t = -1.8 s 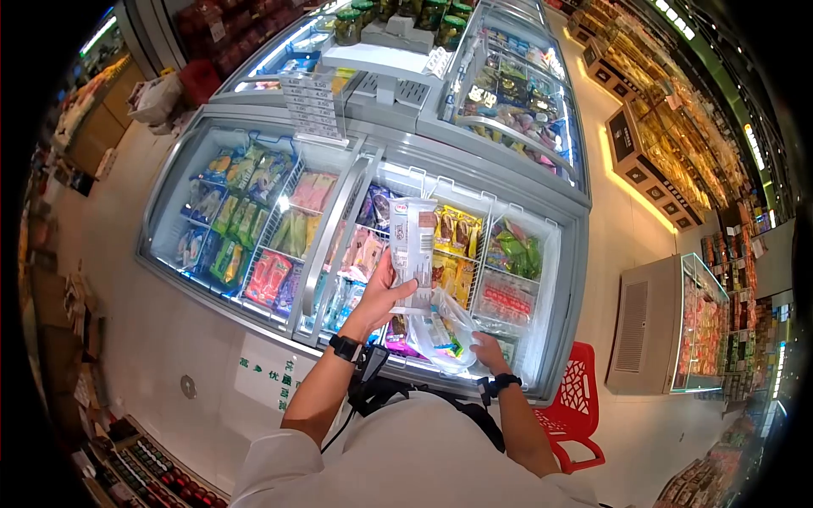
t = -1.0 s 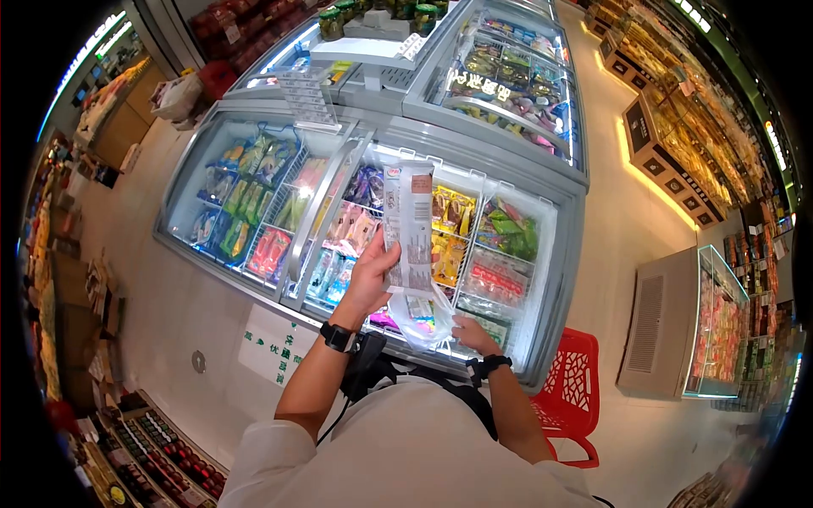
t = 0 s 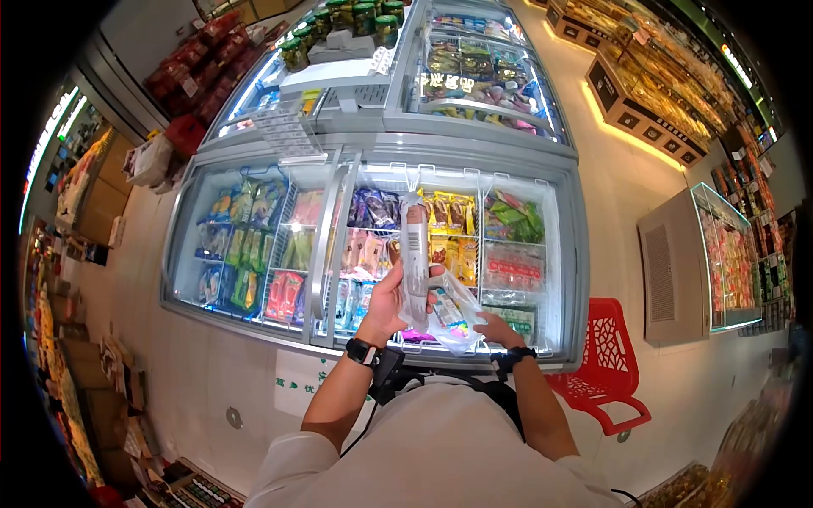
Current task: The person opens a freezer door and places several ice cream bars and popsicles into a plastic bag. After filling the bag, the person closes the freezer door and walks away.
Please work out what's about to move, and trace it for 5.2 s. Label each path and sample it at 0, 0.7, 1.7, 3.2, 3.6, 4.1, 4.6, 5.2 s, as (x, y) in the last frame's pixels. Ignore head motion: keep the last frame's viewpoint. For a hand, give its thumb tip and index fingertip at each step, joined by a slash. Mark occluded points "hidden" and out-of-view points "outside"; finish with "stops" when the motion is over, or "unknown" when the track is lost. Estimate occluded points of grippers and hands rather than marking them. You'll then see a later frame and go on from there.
clear plastic bag: (452, 315) (451, 309) (443, 306) (447, 295) (447, 308) (447, 320) (440, 320) (442, 326)
white-wrapped ice cream bar: (414, 260) (427, 308) hidden hidden hidden hidden hidden hidden
yellow-wrapped ice cream bar: hidden hidden hidden (449, 210) (447, 217) (421, 247) (402, 243) (412, 237)
left hand: (394, 261)/(424, 253) (427, 306)/(426, 298) (411, 233)/(412, 234) (451, 208)/(446, 210) (445, 217)/(438, 210) (415, 254)/(420, 221) (380, 227)/(421, 230) (384, 214)/(443, 206)
right hand: (473, 328)/(475, 314) (477, 323)/(479, 311) (489, 326)/(483, 320) (484, 309)/(477, 306) (479, 313)/(473, 311) (479, 323)/(472, 320) stops

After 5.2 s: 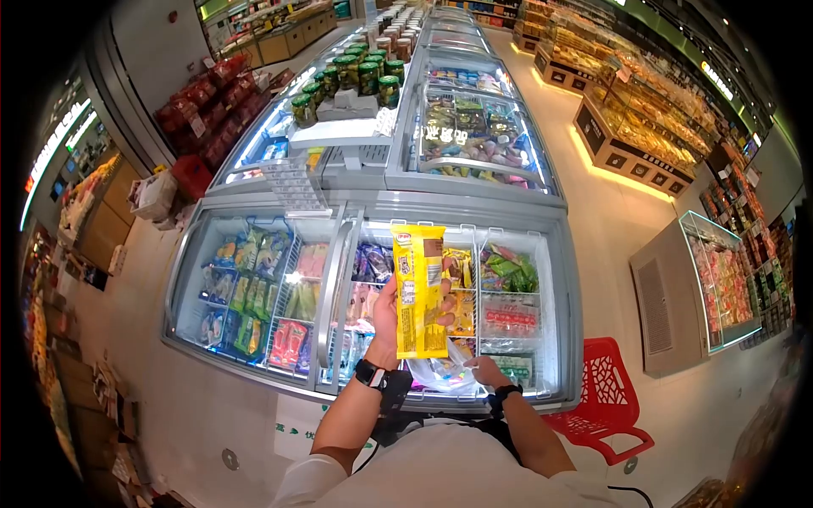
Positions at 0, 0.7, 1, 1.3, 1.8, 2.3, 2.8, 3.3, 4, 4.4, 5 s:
clear plastic bag: (443, 373) (452, 369) (449, 365) (447, 362) (452, 361) (442, 363) (440, 368) (443, 364) (434, 356) stops
yellow-wrapped ice cream bar: (419, 291) (419, 303) (422, 317) (421, 344) (431, 365) (441, 355) (438, 360) (435, 362) hidden hidden hidden
left hand: (395, 271)/(445, 264) (394, 281)/(434, 274) (405, 295)/(432, 292) (416, 325)/(432, 328) (432, 354)/(435, 355) (427, 358)/(425, 357) (412, 364)/(407, 355) (410, 364)/(409, 341) (385, 314)/(382, 315) (374, 287)/(377, 288) (381, 268)/(373, 273)
right hand: (474, 371)/(465, 365) (480, 366)/(468, 360) (477, 367)/(471, 364) (479, 369)/(473, 366) (477, 368)/(473, 363) (479, 375)/(474, 364) (472, 381)/(468, 369) (481, 371)/(471, 355) (469, 363)/(471, 353) (470, 357)/(471, 352) (471, 347)/(469, 349)

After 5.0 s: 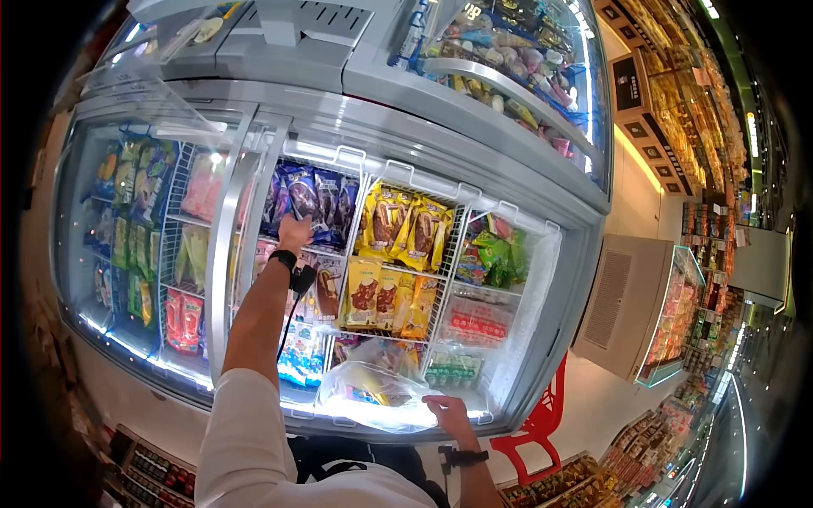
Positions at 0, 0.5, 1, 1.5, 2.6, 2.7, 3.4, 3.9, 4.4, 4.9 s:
clear plastic bag: (375, 395) (377, 394) (379, 398) (380, 405) (385, 412) (385, 410) (385, 411) (384, 412) (387, 418) (381, 409)
dark blue-wrapped ice cream bar: (300, 196) (306, 196) (330, 273) (347, 425) outside outside outside outside outside outside
left hand: (310, 216)/(296, 216) (312, 213)/(305, 222) (337, 292)/(334, 290) (360, 483)/(335, 447) outside outside outside outside outside outside
right hand: (428, 403)/(425, 398) (429, 400)/(426, 396) (425, 417)/(422, 409) stops

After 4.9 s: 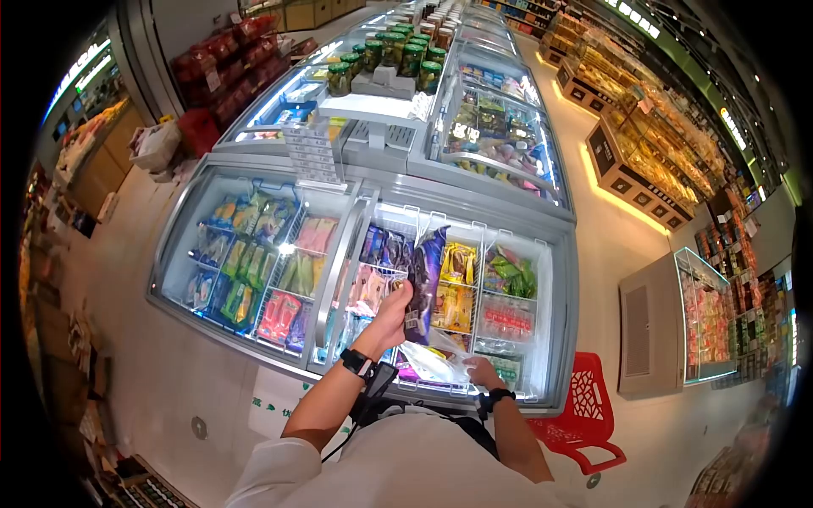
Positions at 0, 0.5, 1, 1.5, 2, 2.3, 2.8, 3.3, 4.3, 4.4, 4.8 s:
clear plastic bag: (437, 361) (437, 354) (435, 347) (447, 360) (434, 357) (434, 362) (450, 351) stops
dark blue-wrapped ice cream bar: (426, 284) (400, 347) (431, 365) (446, 361) hidden hidden hidden hidden hidden hidden hidden
pink-wrapped ice cream bar: hidden hidden hidden hidden hidden hidden hidden hidden (369, 285) (371, 284) (393, 291)
left hand: (413, 283)/(431, 287) (405, 348)/(399, 345) (436, 358)/(435, 362) (442, 348)/(438, 345) (406, 345)/(396, 341) (400, 350)/(402, 339) (415, 333)/(412, 320) (369, 309)/(361, 298) (373, 297)/(367, 298) (378, 300)/(375, 300) (393, 299)/(391, 281)
right hand: (470, 370)/(464, 362) (467, 369)/(463, 360) (467, 368)/(464, 360) (467, 370)/(469, 346) (467, 370)/(463, 351) (472, 369)/(468, 353) (487, 361)/(493, 339) (487, 365)/(495, 346) (486, 358)/(492, 341) stops

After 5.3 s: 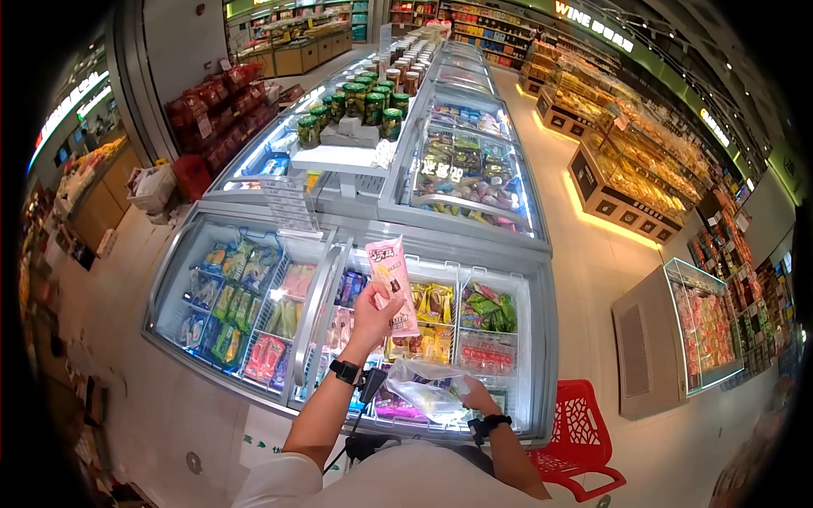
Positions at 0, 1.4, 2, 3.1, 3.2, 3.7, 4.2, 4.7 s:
pink-wrapped ice cream bar: (393, 287) (403, 312) (403, 318) hidden hidden (427, 392) (430, 392) (419, 392)
left hand: (400, 302)/(393, 288) (392, 300)/(435, 298) (397, 304)/(435, 296) (418, 392)/(425, 384) (428, 389)/(435, 377) (385, 388)/(383, 385) (394, 384)/(402, 368) (387, 390)/(396, 374)

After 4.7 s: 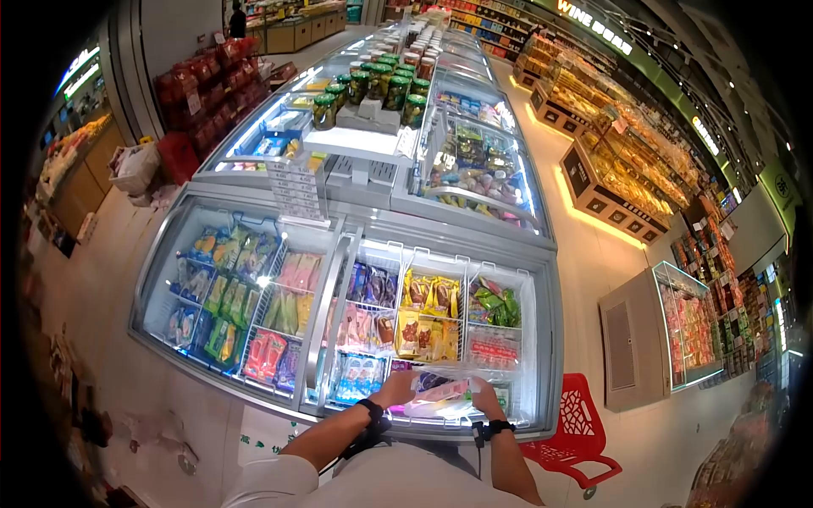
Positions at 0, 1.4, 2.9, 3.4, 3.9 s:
clear plastic bag: (441, 396) (435, 386) (427, 387) (436, 394) (450, 398)
white-wrapped ice cream bar: (385, 331) (383, 325) (378, 326) (445, 304) (502, 320)
left hand: (413, 392)/(421, 375) (396, 343)/(393, 333) (383, 330)/(379, 320) (427, 294)/(463, 292) (484, 306)/(530, 316)

